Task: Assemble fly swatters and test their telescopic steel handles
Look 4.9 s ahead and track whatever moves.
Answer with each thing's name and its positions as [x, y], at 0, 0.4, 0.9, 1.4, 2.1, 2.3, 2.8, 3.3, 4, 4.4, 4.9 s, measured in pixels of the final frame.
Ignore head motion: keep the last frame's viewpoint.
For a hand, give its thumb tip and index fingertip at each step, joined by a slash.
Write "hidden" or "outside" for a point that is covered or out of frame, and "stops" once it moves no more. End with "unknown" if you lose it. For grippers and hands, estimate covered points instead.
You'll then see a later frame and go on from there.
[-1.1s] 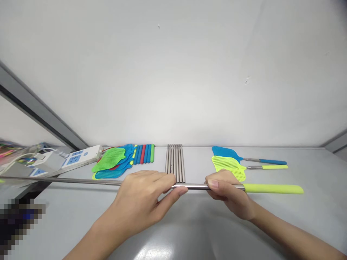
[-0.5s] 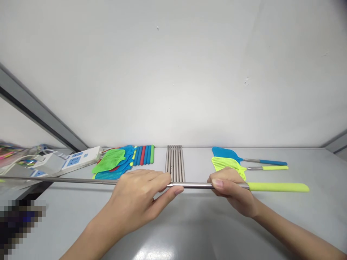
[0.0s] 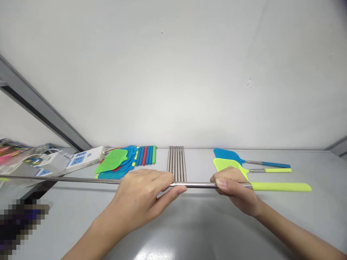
neon yellow fly swatter with telescopic steel handle: [115, 181] [115, 178] [113, 175] [112, 175] [108, 173] [118, 175] [121, 178] [122, 177] [118, 177] [119, 180] [163, 179]
left hand: [179, 189]/[161, 195] [176, 186]/[159, 191] [172, 184]/[155, 188] [172, 183]/[155, 189] [166, 180]/[153, 184] [173, 180]/[163, 182] [182, 181]/[171, 186] [173, 179]/[163, 187] [174, 181]/[161, 187] [179, 185]/[160, 191] [171, 184]/[154, 186]
right hand: [216, 181]/[234, 190] [216, 181]/[234, 190] [217, 179]/[232, 188] [218, 178]/[233, 189] [221, 175]/[234, 187] [223, 171]/[234, 185] [216, 175]/[230, 188] [220, 174]/[235, 187] [219, 174]/[233, 189] [215, 175]/[231, 193] [226, 178]/[245, 187]

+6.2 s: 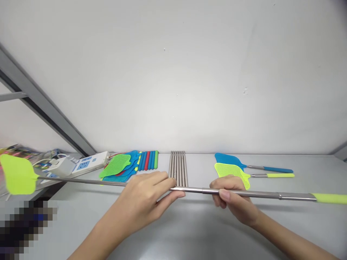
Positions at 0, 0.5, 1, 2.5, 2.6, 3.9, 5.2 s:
neon yellow fly swatter with telescopic steel handle: [187, 189] [194, 198] [200, 193] [223, 192] [224, 189] [232, 197] [254, 231]
left hand: [178, 194]/[172, 190] [190, 202]/[184, 200] unknown
right hand: [218, 192]/[220, 211] [198, 200]/[193, 203] [202, 200]/[196, 195] [202, 192]/[201, 194] [205, 188]/[207, 190] [203, 186]/[210, 208] [207, 211]/[216, 237]

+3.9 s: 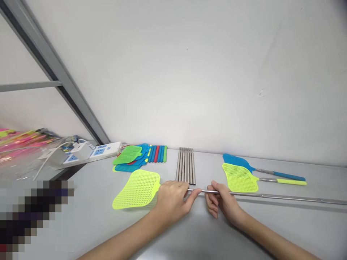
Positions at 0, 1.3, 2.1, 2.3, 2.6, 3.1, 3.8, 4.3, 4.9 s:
neon yellow fly swatter with telescopic steel handle: [241, 194] [262, 228] [267, 249] [265, 248] [266, 248] [260, 237] [243, 226] [259, 253] outside
left hand: [197, 190]/[186, 198] [204, 213]/[188, 217] [207, 233]/[188, 234] [207, 234]/[187, 235] [208, 234]/[189, 235] [206, 224]/[188, 228] [203, 219]/[185, 221] [210, 234]/[189, 235] [214, 242]/[195, 242]
right hand: [211, 181]/[217, 203] [216, 203]/[223, 229] [218, 218]/[224, 252] [217, 219]/[224, 252] [215, 218]/[227, 251] [214, 212]/[222, 251] [240, 214]/[230, 218] [223, 242]/[229, 259] [217, 247]/outside

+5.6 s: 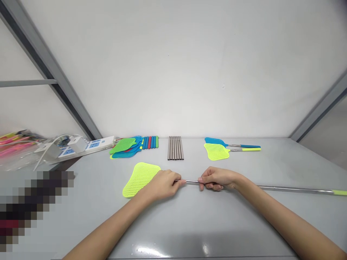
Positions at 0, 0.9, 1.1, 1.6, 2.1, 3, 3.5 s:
neon yellow fly swatter with telescopic steel handle: [228, 185] [231, 188] [232, 188] [234, 183] [234, 181] [234, 186] [235, 187]
left hand: [184, 181]/[175, 190] [195, 188]/[184, 193] [194, 187]/[183, 193] [185, 173]/[183, 171] [168, 157]/[162, 157] [169, 159]/[162, 161] [172, 162]/[167, 162]
right hand: [199, 180]/[202, 191] [197, 185]/[203, 197] [197, 183]/[203, 196] [200, 180]/[211, 189] [202, 176]/[212, 186] [200, 179]/[210, 188] [200, 180]/[210, 189]

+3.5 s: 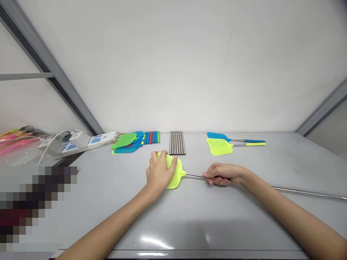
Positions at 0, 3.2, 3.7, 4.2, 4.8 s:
right hand: [202, 175]/[212, 184] [201, 173]/[204, 187] [200, 173]/[204, 187] [200, 173]/[204, 187] [204, 175]/[202, 183]

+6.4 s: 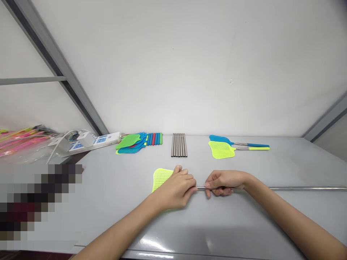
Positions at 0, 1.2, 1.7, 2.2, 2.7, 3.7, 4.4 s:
neon yellow fly swatter with telescopic steel handle: [243, 188] [239, 177] [240, 177] [241, 182] stops
left hand: [196, 189]/[191, 194] [169, 155]/[169, 152] [172, 156]/[171, 157] [173, 158]/[173, 160] [175, 161]/[169, 155] [166, 157]/[162, 154] [170, 162]/[168, 159]
right hand: [206, 186]/[210, 198] [209, 174]/[213, 179] [208, 174]/[212, 180] [208, 177]/[215, 186] [209, 178]/[214, 187] [208, 179]/[207, 181] [204, 179]/[208, 188]

